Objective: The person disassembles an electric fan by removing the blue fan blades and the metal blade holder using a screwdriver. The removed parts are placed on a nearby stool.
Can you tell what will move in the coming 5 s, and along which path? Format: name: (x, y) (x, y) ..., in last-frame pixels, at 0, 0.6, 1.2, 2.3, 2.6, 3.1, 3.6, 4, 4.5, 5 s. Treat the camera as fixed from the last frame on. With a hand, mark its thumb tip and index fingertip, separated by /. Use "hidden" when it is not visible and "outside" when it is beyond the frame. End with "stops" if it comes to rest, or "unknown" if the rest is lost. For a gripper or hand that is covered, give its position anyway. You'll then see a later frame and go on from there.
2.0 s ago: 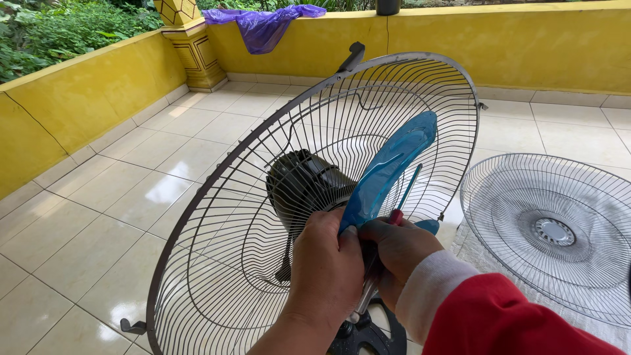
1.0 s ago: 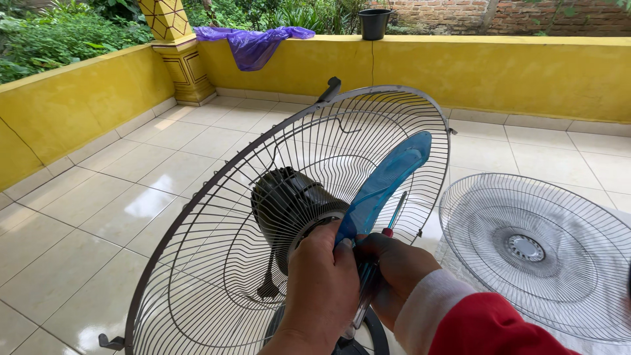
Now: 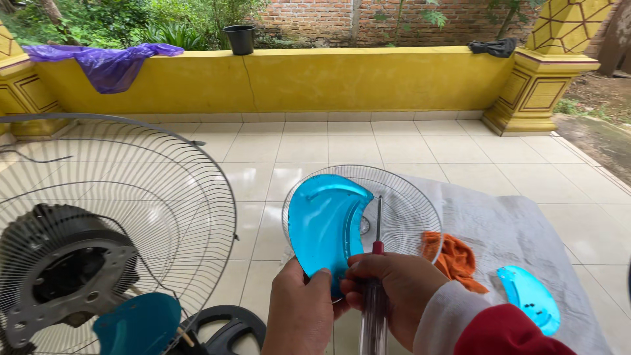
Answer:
blue fan blade: (325, 224) (416, 248) (454, 233) (477, 233) (471, 233) (486, 238) stops
screwdriver with clear and red handle: (378, 250) (444, 258) (475, 231) (500, 231) (491, 239) (488, 241) (504, 222) (467, 219) (428, 231) (393, 257)
small metal screws: hidden hidden hidden hidden hidden (484, 255) (503, 265) stops
left hand: (327, 264)/(335, 265) (422, 279)/(428, 277) (448, 245)/(440, 244) (464, 230)/(460, 229) (454, 238)/(444, 228) (470, 238)/(468, 234) (469, 224)/(469, 226) (455, 198)/(455, 211) (380, 190)/(388, 186) (324, 211)/(325, 199)
right hand: (357, 263)/(353, 263) (440, 283)/(436, 283) (467, 249)/(467, 252) (494, 238)/(488, 240) (488, 247)/(481, 249) (487, 249)/(481, 252) (495, 228)/(489, 232) (467, 222)/(464, 226) (448, 237)/(428, 245) (432, 270)/(410, 290)

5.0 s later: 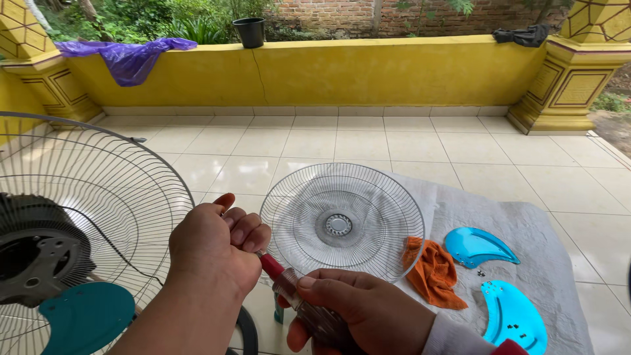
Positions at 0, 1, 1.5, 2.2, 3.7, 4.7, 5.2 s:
blue fan blade: (87, 318) (87, 318) (87, 318) (132, 270) (1, 237) (16, 243) (22, 243)
screwdriver with clear and red handle: (272, 267) (89, 340) outside (104, 315) (34, 334) (47, 339) (57, 341)
metal blade holder: (41, 276) (41, 276) (74, 272) (56, 310) (93, 284) (103, 287) (102, 288)
left hand: (224, 217)/(228, 204) (29, 290)/(66, 289) (2, 318)/(7, 304) outside outside outside outside/(4, 299)
right hand: (304, 284)/(287, 301) outside outside (121, 334)/(138, 328) outside/(75, 340) (58, 346)/outside outside/(98, 347)

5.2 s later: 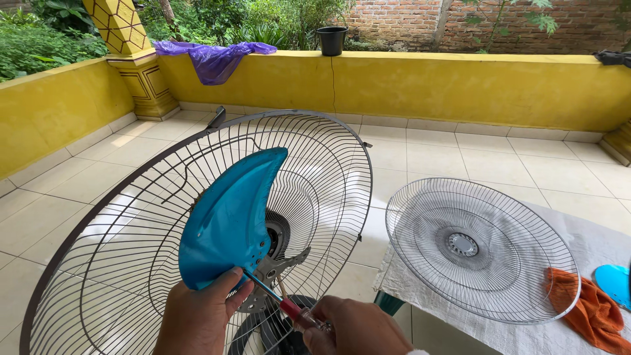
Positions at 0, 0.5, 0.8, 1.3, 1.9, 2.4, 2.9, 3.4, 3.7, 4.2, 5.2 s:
blue fan blade: (227, 219) (226, 220) (224, 225) (224, 227) (207, 229) (213, 230) (211, 230) (207, 228) (214, 227) (214, 229) (206, 229)
screwdriver with clear and red handle: (291, 309) (290, 306) (291, 306) (292, 308) (280, 309) (282, 311) (285, 306) (279, 306) (281, 309) (278, 314) (277, 313)
left hand: (238, 267)/(229, 266) (239, 270)/(231, 271) (238, 273)/(236, 270) (237, 273)/(234, 273) (235, 271)/(228, 278) (236, 274)/(231, 290) (236, 273)/(240, 282) (230, 272)/(235, 276) (231, 272)/(242, 275) stops
right hand: (306, 331)/(319, 320) (303, 330)/(320, 312) (309, 321)/(317, 319) (306, 325)/(311, 315) (292, 338)/(307, 310) (301, 327)/(322, 317) (296, 318)/(322, 315) (300, 314)/(315, 318) (297, 320)/(318, 314) (295, 319)/(313, 322) (293, 336)/(307, 310)

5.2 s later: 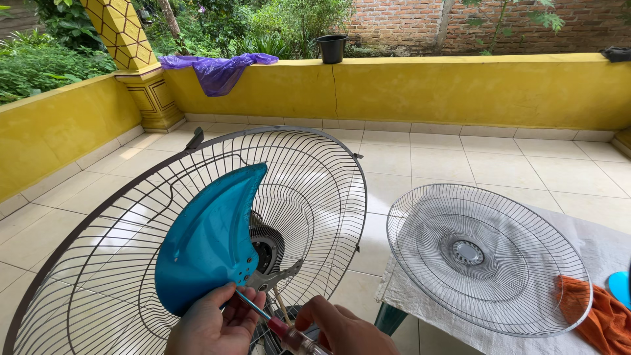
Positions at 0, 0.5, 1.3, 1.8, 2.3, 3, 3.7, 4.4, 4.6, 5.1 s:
blue fan blade: (208, 243) (213, 243) (212, 242) (218, 243) (212, 243) (209, 246) (187, 254) (159, 298) (161, 296) (171, 283)
screwdriver with clear and red handle: (278, 327) (276, 331) (273, 333) (277, 332) (275, 330) (285, 340) (279, 321) (268, 326) (270, 322) (273, 315)
left hand: (230, 288)/(242, 291) (228, 288)/(238, 288) (232, 284)/(242, 285) (231, 292)/(243, 285) (231, 286)/(241, 283) (224, 303)/(236, 295) (218, 309)/(226, 305) (197, 353)/(205, 346) outside/(191, 346) outside/(191, 342)
right hand: (294, 352)/(309, 324) (300, 344)/(316, 332) (301, 346)/(306, 332) (298, 334)/(306, 326) (299, 340)/(313, 334) (310, 351)/(312, 334) (303, 341)/(311, 333) (296, 346)/(301, 336) (295, 344)/(303, 333) (297, 339)/(305, 327)

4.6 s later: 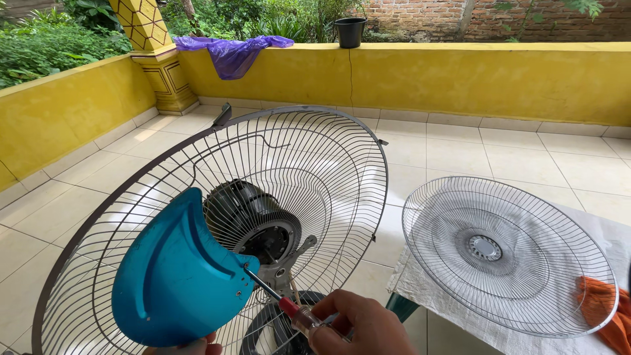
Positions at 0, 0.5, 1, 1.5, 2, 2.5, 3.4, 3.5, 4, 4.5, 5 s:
blue fan blade: (177, 276) (187, 264) (193, 264) (166, 275) (165, 274) (165, 271) (160, 264) (159, 265) (155, 273) (152, 279) (146, 283)
screwdriver with clear and red handle: (289, 307) (292, 300) (299, 296) (284, 306) (282, 308) (285, 296) (276, 297) (273, 298) (269, 305) (270, 310) (268, 310)
left hand: (199, 334)/(207, 325) (198, 337)/(206, 322) (215, 345)/(220, 324) (226, 285)/(225, 303) (217, 274)/(228, 290) (219, 276)/(225, 298) (225, 269)/(221, 284) (224, 269)/(225, 282) (222, 269)/(229, 286) (221, 270)/(235, 285) (222, 271)/(236, 285)
right hand: (314, 330)/(321, 320) (316, 326)/(324, 314) (321, 318)/(327, 315) (305, 327)/(306, 331) (304, 328)/(308, 330) (304, 321)/(306, 306) (297, 343)/(295, 297) (293, 320)/(300, 303) (297, 321)/(302, 320) (294, 332)/(302, 322) (286, 338)/(304, 326)

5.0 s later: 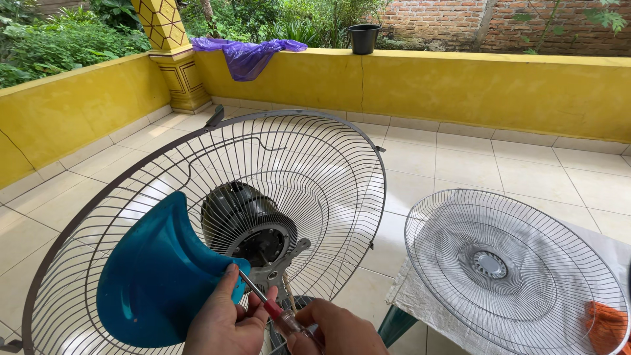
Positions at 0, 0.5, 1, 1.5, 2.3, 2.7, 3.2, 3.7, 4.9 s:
left hand: (230, 268)/(243, 282) (230, 267)/(243, 281) (227, 269)/(239, 281) (228, 269)/(236, 280) (229, 271)/(239, 282) (229, 272)/(235, 280) (222, 273)/(226, 281) stops
right hand: (289, 337)/(308, 327) (291, 320)/(302, 325) (297, 319)/(305, 316) (281, 337)/(293, 316) (300, 335)/(312, 325) (289, 331)/(304, 311) (285, 334)/(298, 315) (283, 341)/(298, 319) (284, 340)/(299, 316)

